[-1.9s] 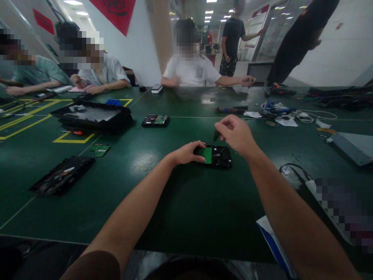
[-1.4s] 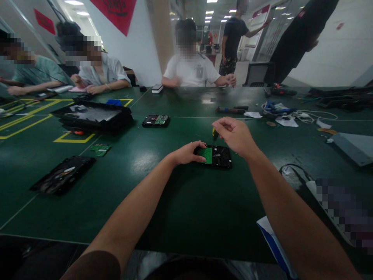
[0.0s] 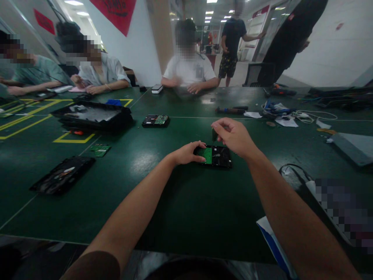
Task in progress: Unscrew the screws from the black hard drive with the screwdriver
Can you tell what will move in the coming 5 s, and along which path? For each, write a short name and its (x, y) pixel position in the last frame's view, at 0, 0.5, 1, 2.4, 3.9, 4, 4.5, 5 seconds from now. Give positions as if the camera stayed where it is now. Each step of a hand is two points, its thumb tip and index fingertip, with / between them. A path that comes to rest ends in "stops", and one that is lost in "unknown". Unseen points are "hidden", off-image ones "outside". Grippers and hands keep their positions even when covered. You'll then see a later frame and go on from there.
right hand: (213, 124)/(213, 128) (216, 121)/(210, 127) (216, 121)/(215, 127) (216, 120)/(212, 124) (218, 127)/(218, 121) stops

